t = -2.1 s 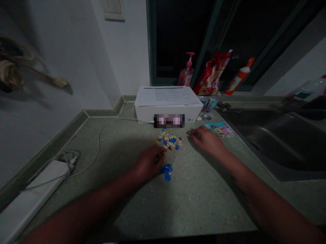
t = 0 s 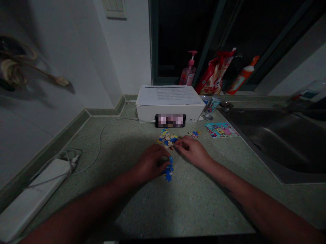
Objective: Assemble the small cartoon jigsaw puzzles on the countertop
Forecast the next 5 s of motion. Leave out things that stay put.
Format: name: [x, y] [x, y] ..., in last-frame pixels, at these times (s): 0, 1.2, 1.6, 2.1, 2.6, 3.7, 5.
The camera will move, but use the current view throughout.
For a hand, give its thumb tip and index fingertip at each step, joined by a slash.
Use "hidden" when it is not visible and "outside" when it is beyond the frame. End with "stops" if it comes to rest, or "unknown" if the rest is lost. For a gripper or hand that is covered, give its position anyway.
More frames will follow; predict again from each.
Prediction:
blue patterned puzzle piece: [174, 144] [167, 153] [167, 153] [168, 152] [167, 156] [167, 162] [167, 162]
yellow and blue puzzle piece: hidden hidden hidden hidden [159, 142] [159, 144] [168, 151]
left hand: [168, 163]/[171, 160] [164, 156]/[170, 153] [165, 155]/[168, 155] [165, 155]/[166, 155] [157, 147]/[161, 147] [157, 146]/[158, 146] [164, 153]/[166, 151]
right hand: [176, 147]/[174, 147] [170, 153]/[169, 152] [171, 153]/[169, 151] [172, 155]/[170, 153] [173, 160]/[171, 158] [172, 161]/[170, 161] [171, 154]/[168, 152]

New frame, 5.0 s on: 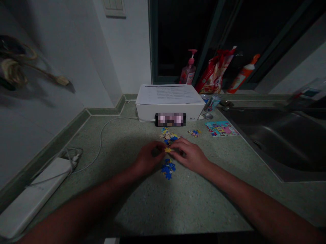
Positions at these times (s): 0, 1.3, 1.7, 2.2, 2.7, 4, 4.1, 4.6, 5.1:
yellow and blue puzzle piece: [168, 150] [166, 165] stops
multicolored puzzle piece: hidden hidden hidden hidden [173, 143] [174, 141] [171, 143] [167, 151] [167, 153]
left hand: [164, 152]/[166, 150] [158, 149]/[162, 146] [160, 150]/[165, 148] [160, 152]/[166, 149] [159, 151]/[166, 149] [162, 151]/[168, 150] [163, 151]/[168, 149] stops
right hand: [171, 152]/[168, 151] [172, 155]/[170, 157] [172, 146]/[171, 144] [172, 146]/[170, 143] [175, 145]/[173, 146] [176, 142]/[176, 143] [174, 143]/[175, 144] [169, 153]/[170, 152] [169, 154]/[170, 154]

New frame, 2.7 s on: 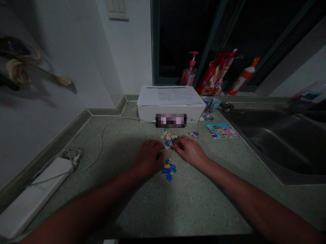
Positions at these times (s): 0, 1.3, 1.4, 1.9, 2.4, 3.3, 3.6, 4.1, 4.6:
multicolored puzzle piece: [174, 144] [175, 142] [172, 144] [168, 152] [168, 154] [168, 164] stops
blue puzzle piece: hidden hidden hidden hidden hidden hidden [172, 144] [169, 148] [169, 153]
right hand: [175, 146]/[174, 147] [177, 143]/[176, 144] [175, 144]/[176, 145] [169, 154]/[171, 153] [169, 155]/[170, 155] [173, 148]/[173, 147] [173, 146]/[174, 148] [173, 148]/[173, 151] [171, 152]/[171, 155]

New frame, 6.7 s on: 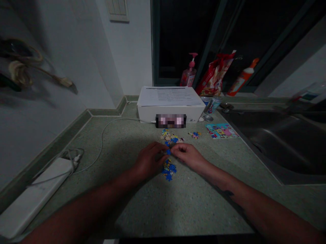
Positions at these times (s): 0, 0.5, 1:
right hand: [170, 151]/[172, 155] [171, 153]/[168, 150] [173, 155]/[169, 152]

